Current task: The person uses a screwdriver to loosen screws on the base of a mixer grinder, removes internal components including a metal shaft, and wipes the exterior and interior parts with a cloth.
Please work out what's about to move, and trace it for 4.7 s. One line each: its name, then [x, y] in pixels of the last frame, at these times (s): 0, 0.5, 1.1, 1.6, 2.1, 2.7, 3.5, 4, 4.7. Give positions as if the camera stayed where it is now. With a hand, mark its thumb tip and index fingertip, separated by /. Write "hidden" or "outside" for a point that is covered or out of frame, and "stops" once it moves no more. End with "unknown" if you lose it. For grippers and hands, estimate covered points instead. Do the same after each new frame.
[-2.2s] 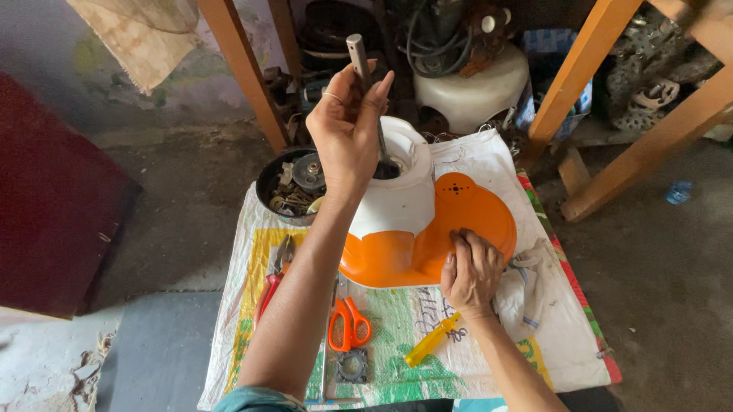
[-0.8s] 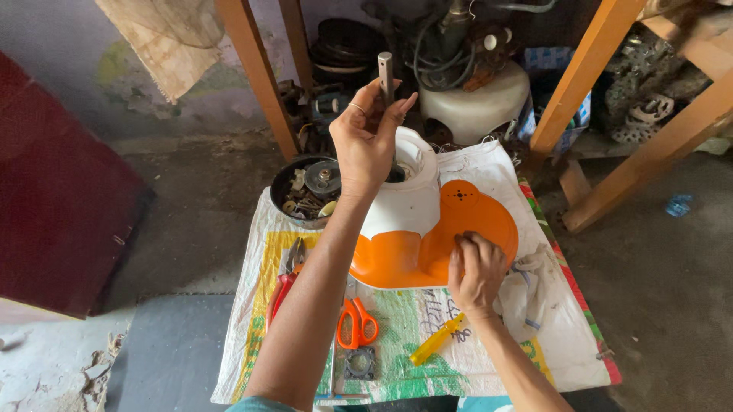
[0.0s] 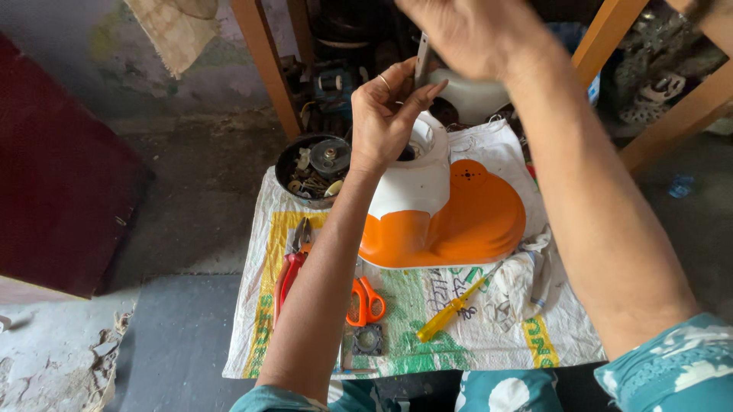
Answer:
orange and white mixer grinder base: [433, 199] [433, 199] [433, 199] [433, 199] [433, 199] [436, 206] [448, 173] [443, 166] [442, 170]
metal shaft: [420, 71] [429, 71] [351, 59] [310, 172] [331, 187] [323, 185] stops
black coupler: [407, 153] [407, 153] [407, 153] [407, 153] [407, 153] [407, 153] [407, 153] [407, 153] [425, 219]
left hand: [433, 88]/[431, 61] [448, 110]/[433, 76] [366, 85]/[363, 66] [311, 167]/[318, 157] [318, 167]/[324, 153] [384, 192]/[373, 146] [404, 256]/[381, 154] [409, 247]/[384, 162] [410, 244]/[377, 170]
right hand: [387, 1]/[393, 9] [417, 64]/[427, 41] [469, 78]/[495, 38] [473, 206]/[478, 201] [470, 216]/[472, 213] [474, 229]/[509, 213] [507, 186]/[549, 155] [499, 173]/[535, 144] [425, 232]/[443, 210]

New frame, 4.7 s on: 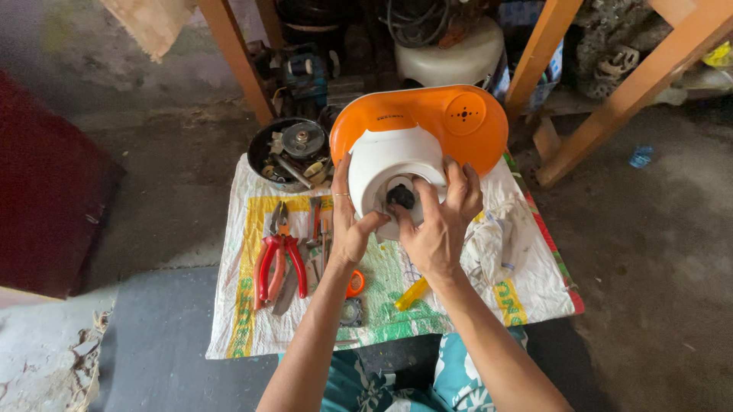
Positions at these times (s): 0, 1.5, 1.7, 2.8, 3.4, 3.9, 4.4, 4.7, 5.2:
orange and white mixer grinder base: [412, 149] [413, 147] [412, 147] [421, 180] [417, 164] [414, 157] [414, 159] [415, 156] [417, 148]
black coupler: [400, 198] [303, 176] [284, 161] hidden hidden hidden hidden hidden hidden
white cloth: [487, 246] [487, 246] [487, 246] [487, 246] [487, 246] [483, 247] [475, 199] [379, 190] [371, 164]
left hand: [384, 222]/[349, 151] [314, 177]/[296, 166] [296, 164]/[274, 145] [398, 287]/[351, 199] [377, 268]/[354, 188] [409, 248]/[352, 179] [431, 221]/[366, 156] [404, 204]/[371, 159] [421, 213]/[369, 162]
right hand: [398, 209]/[414, 185] [424, 176]/[404, 130] [425, 175]/[405, 130] [414, 265]/[427, 197] [418, 244]/[432, 177] [451, 234]/[468, 191] [483, 192]/[492, 171] [392, 208]/[387, 185] [393, 181]/[385, 165]

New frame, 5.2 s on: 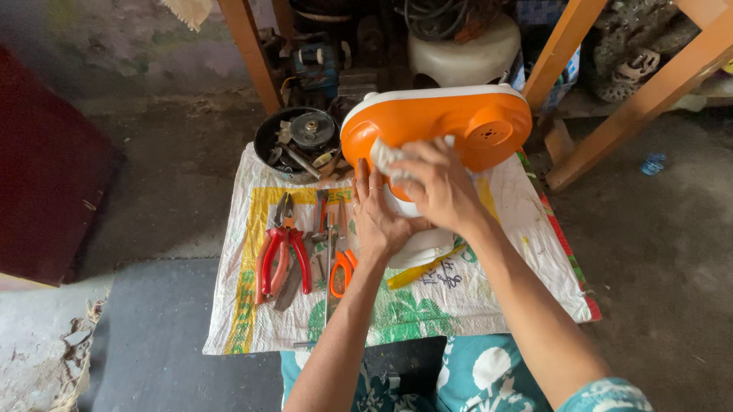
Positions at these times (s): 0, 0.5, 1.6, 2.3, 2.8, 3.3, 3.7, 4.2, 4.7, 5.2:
orange and white mixer grinder base: [428, 147] [422, 159] [426, 163] [425, 150] [423, 151] [428, 160] [428, 155] [428, 157] [429, 154] [437, 158]
white cloth: [392, 158] [392, 120] [436, 90] [394, 149] [418, 160] [444, 198] [456, 189] [456, 183] [486, 205] [519, 277]
left hand: [430, 213]/[379, 159] [439, 221]/[369, 157] [442, 223]/[367, 162] [430, 217]/[361, 171] [431, 217]/[350, 167] [399, 175]/[361, 150] [417, 164]/[397, 125] [413, 162]/[393, 125] [401, 155]/[385, 124] [407, 147]/[399, 126]
right hand: [403, 179]/[396, 162] [394, 149]/[385, 133] [424, 105]/[423, 86] [411, 170]/[394, 152] [429, 183]/[417, 165] [442, 214]/[438, 196] [446, 211]/[441, 191] [448, 200]/[444, 184] [469, 214]/[469, 193] [398, 270]/[435, 256]

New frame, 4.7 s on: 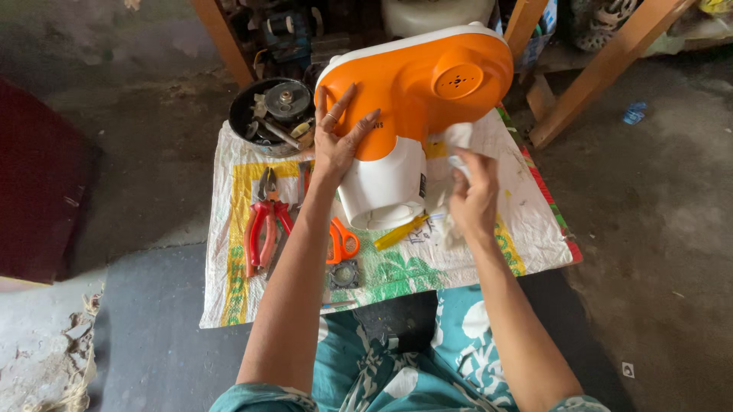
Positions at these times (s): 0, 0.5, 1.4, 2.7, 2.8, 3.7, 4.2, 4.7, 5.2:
white cloth: [458, 154] [495, 224] stops
yellow screwdriver: [401, 233] [401, 233] [406, 256] [413, 265] [417, 263] [424, 260] [422, 262] [420, 256] [410, 243]
left hand: [376, 118]/[357, 87] [381, 110]/[371, 89] [426, 164]/[377, 100] [428, 165]/[379, 103] [428, 164]/[376, 101] [424, 164]/[374, 103] [423, 164]/[372, 103] [388, 198]/[346, 184] [395, 213]/[403, 220]
right hand: [450, 174]/[448, 152] [384, 237]/[421, 220] [390, 236]/[417, 226] [406, 280]/[412, 239] [408, 279]/[412, 240] [417, 276]/[421, 239] [417, 276]/[418, 238] [416, 266]/[416, 231] [408, 229]/[407, 222]

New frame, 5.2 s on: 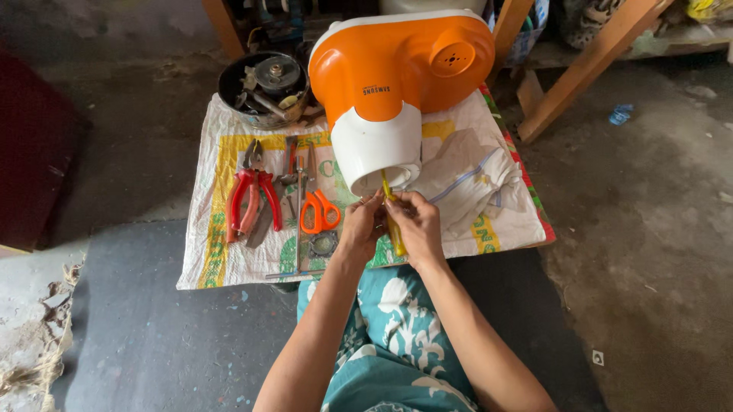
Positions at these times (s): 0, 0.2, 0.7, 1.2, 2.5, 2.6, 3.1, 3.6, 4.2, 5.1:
yellow screwdriver: [392, 215] [395, 202] [396, 207] [391, 206] [388, 195] [385, 189] [380, 204] [398, 202] [386, 195] [385, 200]
left hand: [380, 192]/[388, 200] [386, 193]/[394, 197] [392, 185]/[396, 193] [399, 188]/[385, 194] [397, 189]/[385, 194] [399, 186]/[393, 191] [375, 194]/[380, 199] [388, 189]/[394, 195] [374, 197]/[383, 201] [349, 197]/[338, 191]
right hand: [392, 205]/[391, 200] [393, 210]/[399, 195] [403, 217]/[395, 219] [391, 223]/[397, 221] [389, 213]/[399, 202] [388, 216]/[393, 207] [391, 205]/[390, 212] [397, 199]/[408, 199] [393, 192]/[394, 195] [384, 209]/[381, 219]

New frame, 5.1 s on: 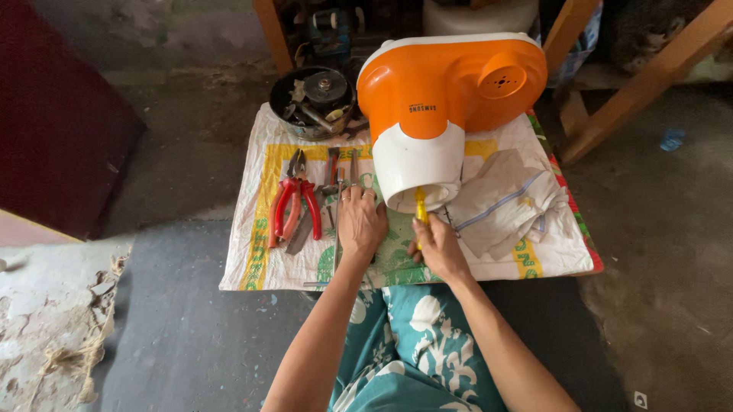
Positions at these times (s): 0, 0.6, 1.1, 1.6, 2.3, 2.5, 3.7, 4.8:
yellow screwdriver: [421, 209] [522, 234] [441, 209] stops
red-handled pliers: [295, 192] [295, 192] [295, 192] [290, 191] [423, 183] [477, 157] [475, 145] [466, 161]
left hand: [382, 204]/[371, 198] [380, 206]/[369, 196] [375, 205]/[357, 184] [319, 185]/[292, 166] [423, 191]/[398, 147] [465, 182]/[427, 107] [435, 188]/[423, 94] [446, 192]/[411, 98]
right hand: [418, 218]/[414, 227] [538, 265]/[538, 277] [468, 197]/[487, 190] [441, 214]/[450, 208] [431, 224]/[452, 194] [465, 180]/[472, 155] [483, 147]/[477, 147] [468, 171]/[473, 159]

